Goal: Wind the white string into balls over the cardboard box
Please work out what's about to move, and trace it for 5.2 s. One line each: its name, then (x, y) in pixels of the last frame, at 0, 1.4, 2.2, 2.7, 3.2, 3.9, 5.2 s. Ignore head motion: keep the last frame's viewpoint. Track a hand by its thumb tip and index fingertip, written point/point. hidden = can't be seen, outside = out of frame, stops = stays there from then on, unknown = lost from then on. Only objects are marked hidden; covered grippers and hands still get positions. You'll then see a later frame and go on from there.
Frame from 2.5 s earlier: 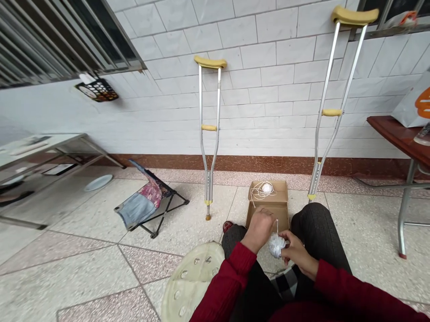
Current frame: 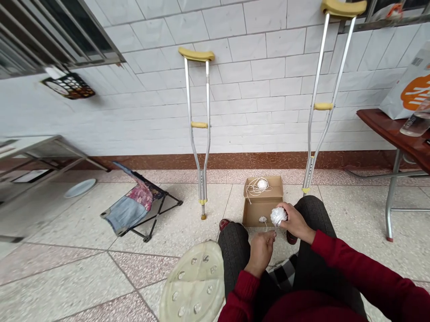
large white string ball: (278, 216) (272, 212) (268, 217) (274, 226) (269, 218) (274, 223) (276, 206)
left hand: (271, 235)/(275, 243) (274, 228)/(276, 230) (271, 234)/(274, 243) (267, 215)/(267, 220) (267, 224)/(268, 226) (269, 231)/(272, 229) (274, 222)/(272, 228)
right hand: (281, 222)/(276, 210) (275, 218)/(272, 206) (272, 223)/(269, 210) (277, 236)/(272, 220) (271, 227)/(270, 213) (273, 234)/(269, 219) (275, 212)/(278, 202)

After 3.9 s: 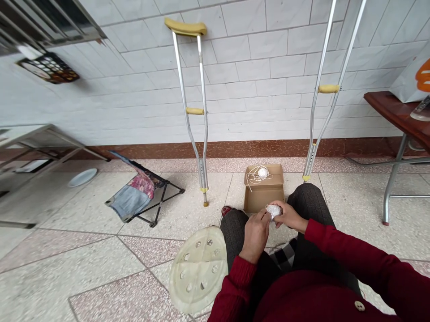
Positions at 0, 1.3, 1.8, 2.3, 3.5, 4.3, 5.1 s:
large white string ball: (273, 211) (276, 194) (279, 217) (272, 206) (275, 192) (271, 184) (273, 187)
left hand: (269, 218)/(272, 217) (274, 210)/(272, 215) (269, 201)/(268, 206) (273, 210)/(273, 217) (275, 207)/(274, 212) (274, 209)/(275, 216) (275, 213)/(276, 219)
right hand: (273, 221)/(269, 207) (275, 200)/(277, 191) (283, 222)/(280, 211) (279, 211)/(273, 201) (276, 197)/(278, 188) (272, 188)/(275, 180) (274, 190)/(273, 180)

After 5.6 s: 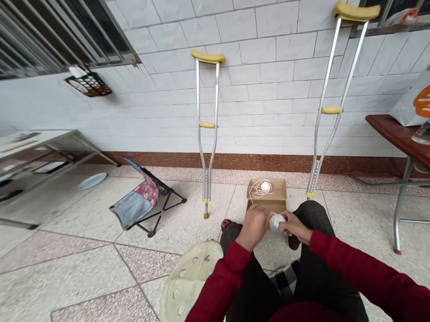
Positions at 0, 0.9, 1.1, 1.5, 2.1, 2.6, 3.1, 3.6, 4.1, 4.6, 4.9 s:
large white string ball: (277, 223) (276, 204) (276, 199) (275, 218) (268, 234) (276, 192) (273, 244) (276, 195) (274, 221) (270, 214) (271, 239)
left hand: (270, 215)/(269, 221) (275, 219)/(275, 225) (271, 226)/(272, 234) (270, 215)/(271, 219) (271, 220)/(273, 223) (277, 216)/(277, 220) (269, 214)/(270, 219) (275, 222)/(276, 228) (268, 208)/(269, 212) (268, 221)/(269, 226) (265, 207)/(267, 210)

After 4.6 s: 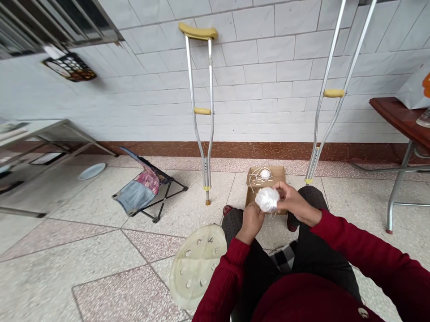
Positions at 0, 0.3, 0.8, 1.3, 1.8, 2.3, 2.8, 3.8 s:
large white string ball: (267, 199) (269, 222) (268, 192) (271, 191) (270, 192) (267, 195) (274, 195) (271, 182)
left hand: (266, 206)/(267, 211) (263, 193)/(265, 196) (270, 207)/(270, 213) (266, 194)/(267, 198) (271, 205)/(272, 208) (269, 208)/(270, 214) (267, 193)/(265, 199) (274, 208)/(273, 213)
right hand: (271, 207)/(272, 193) (272, 228)/(273, 216) (272, 197)/(272, 185) (272, 197)/(274, 188) (273, 199)/(271, 184) (269, 201)/(268, 188) (273, 199)/(274, 190) (273, 188)/(273, 178)

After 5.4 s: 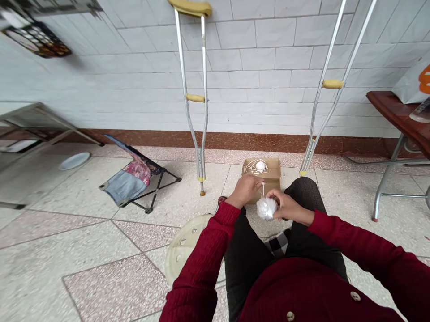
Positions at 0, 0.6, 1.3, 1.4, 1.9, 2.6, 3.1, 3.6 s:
large white string ball: (267, 208) (262, 195) (264, 171) (264, 174) (267, 196) (267, 191) (269, 197) (267, 194)
left hand: (262, 182)/(261, 186) (261, 196)/(263, 199) (265, 189)/(267, 194) (265, 191)/(268, 195) (261, 177)/(262, 180) (258, 191)/(264, 193) (262, 183)/(261, 188) (268, 204)/(269, 204)
right hand: (271, 218)/(267, 200) (270, 205)/(264, 187) (267, 177)/(270, 165) (269, 181)/(268, 167) (269, 206)/(268, 189) (269, 201)/(266, 181) (271, 205)/(269, 187) (269, 205)/(265, 187)

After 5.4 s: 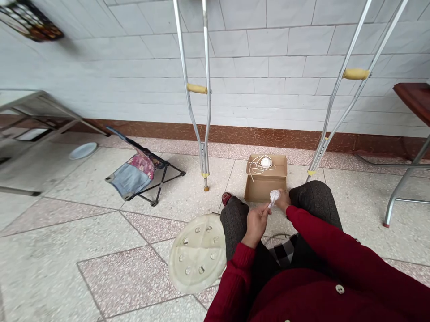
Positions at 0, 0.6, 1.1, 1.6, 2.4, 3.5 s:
left hand: (268, 207)/(271, 215) (268, 187)/(271, 196) (267, 189)/(271, 196) (269, 198)/(270, 199) (273, 204)/(278, 196) (271, 196)/(273, 199)
right hand: (273, 201)/(273, 191) (277, 185)/(279, 179) (270, 189)/(268, 192) (271, 197)/(271, 198) (274, 206)/(270, 211) (276, 211)/(275, 212)

